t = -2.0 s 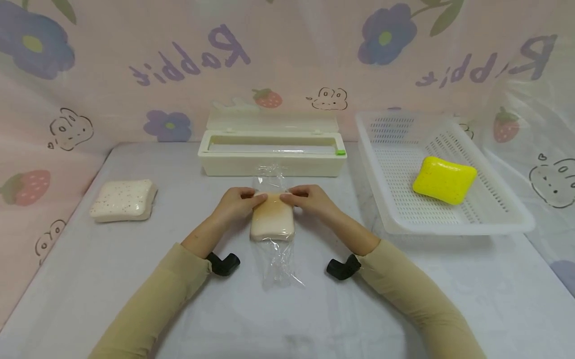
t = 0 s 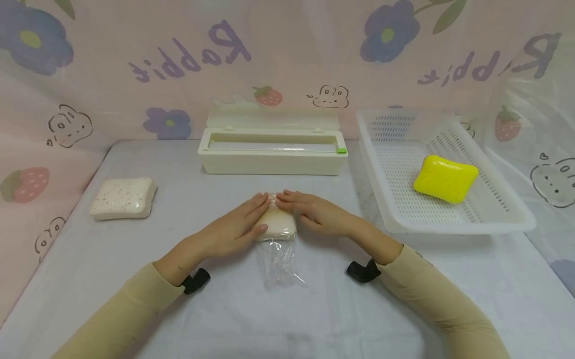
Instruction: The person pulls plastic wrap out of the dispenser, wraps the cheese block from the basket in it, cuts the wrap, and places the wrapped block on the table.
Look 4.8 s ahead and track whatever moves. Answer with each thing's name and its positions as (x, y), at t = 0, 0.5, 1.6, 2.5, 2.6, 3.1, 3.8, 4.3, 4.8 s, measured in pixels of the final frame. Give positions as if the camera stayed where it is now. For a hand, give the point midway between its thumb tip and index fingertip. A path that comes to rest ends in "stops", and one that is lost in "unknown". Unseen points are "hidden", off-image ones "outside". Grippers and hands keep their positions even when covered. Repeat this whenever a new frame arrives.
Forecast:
left hand: (269, 215) (270, 213) (267, 233) (269, 224) (268, 219) (268, 217) (270, 226) (273, 228) (273, 231)
right hand: (290, 209) (289, 212) (286, 226) (286, 217) (285, 216) (287, 214) (292, 221) (283, 227) (282, 229)

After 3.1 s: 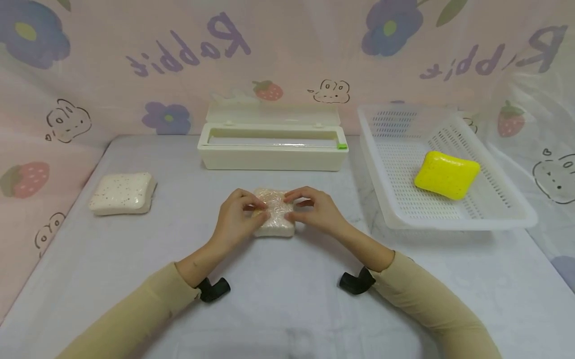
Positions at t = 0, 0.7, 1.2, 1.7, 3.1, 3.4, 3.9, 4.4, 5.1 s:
pale speckled cheese block in plastic wrap: (273, 212) (273, 212) (272, 212) (273, 213) (274, 210) (273, 203) (269, 199) (265, 195) (257, 191)
left hand: (268, 213) (270, 222) (273, 225) (273, 227) (275, 224) (266, 211) (254, 197) (241, 187) (237, 190)
right hand: (288, 210) (292, 217) (283, 223) (282, 225) (288, 197) (288, 191) (288, 183) (286, 187) (280, 189)

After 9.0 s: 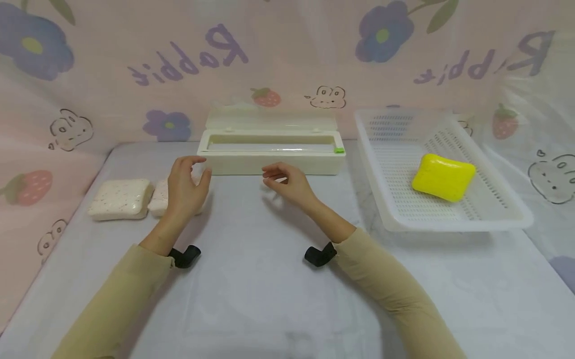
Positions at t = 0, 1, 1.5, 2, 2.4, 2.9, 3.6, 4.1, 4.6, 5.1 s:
clear plastic wrap sheet: hidden (269, 150) (270, 150) (270, 149) (270, 148) (271, 144) (271, 138) (270, 130) (270, 123) (270, 117)
left hand: (206, 165) (217, 148) (219, 149) (220, 148) (218, 143) (216, 135) (211, 121) (204, 109) (197, 94) (190, 78)
right hand: (265, 175) (322, 149) (324, 150) (325, 150) (326, 145) (329, 133) (334, 117) (339, 105) (346, 92) (351, 78)

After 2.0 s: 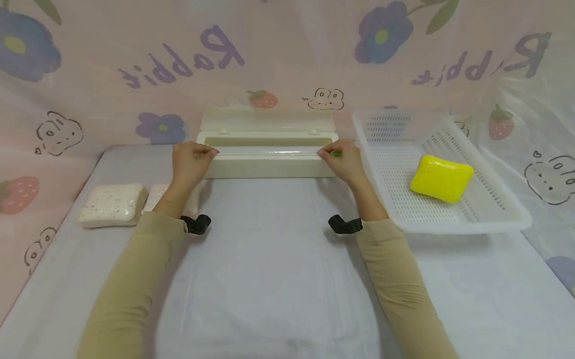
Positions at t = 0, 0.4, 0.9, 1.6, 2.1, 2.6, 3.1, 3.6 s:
clear plastic wrap sheet: (268, 152) (268, 150) (269, 147) (269, 140) (268, 133) (269, 126) (269, 120) hidden
left hand: (217, 150) (214, 145) (212, 138) (207, 123) (200, 111) (192, 96) (185, 80) unknown
right hand: (324, 152) (324, 146) (328, 135) (333, 119) (338, 106) (346, 94) (352, 80) unknown

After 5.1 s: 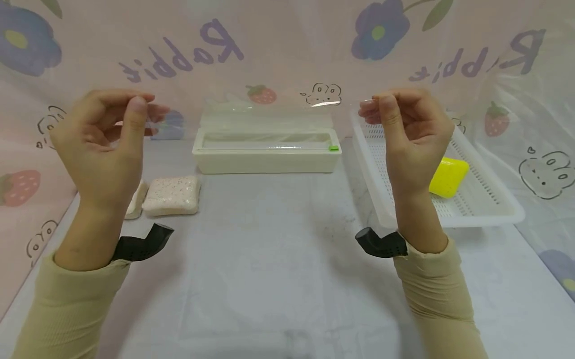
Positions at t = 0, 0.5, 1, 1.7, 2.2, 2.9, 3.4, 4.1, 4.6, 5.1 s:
clear plastic wrap sheet: (263, 122) (267, 146) (269, 169) (269, 191) (268, 199) (267, 203) (267, 206) (266, 210) stops
left hand: (144, 94) (165, 136) (187, 170) (201, 205) (209, 223) (209, 246) (204, 262) (203, 267) (201, 245) (203, 249)
right hand: (385, 95) (374, 133) (355, 168) (339, 206) (331, 227) (327, 248) (331, 255) (331, 256) (328, 245) (360, 215)

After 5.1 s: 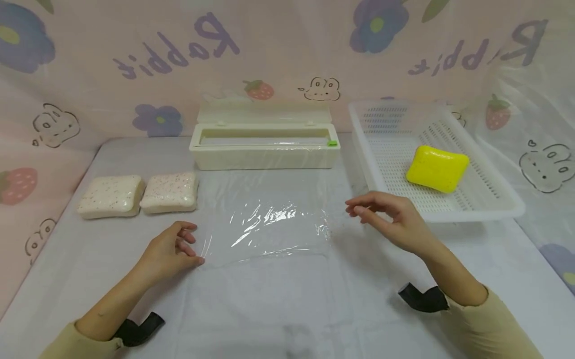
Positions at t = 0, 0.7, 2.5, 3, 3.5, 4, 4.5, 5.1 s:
yellow cheese block: (438, 169) (438, 169) (427, 168) (411, 157) (407, 146) (358, 163) (316, 187) (280, 208)
right hand: (358, 211) (444, 139) (451, 159) (435, 147) (431, 135) (378, 148) (333, 169) (294, 190)

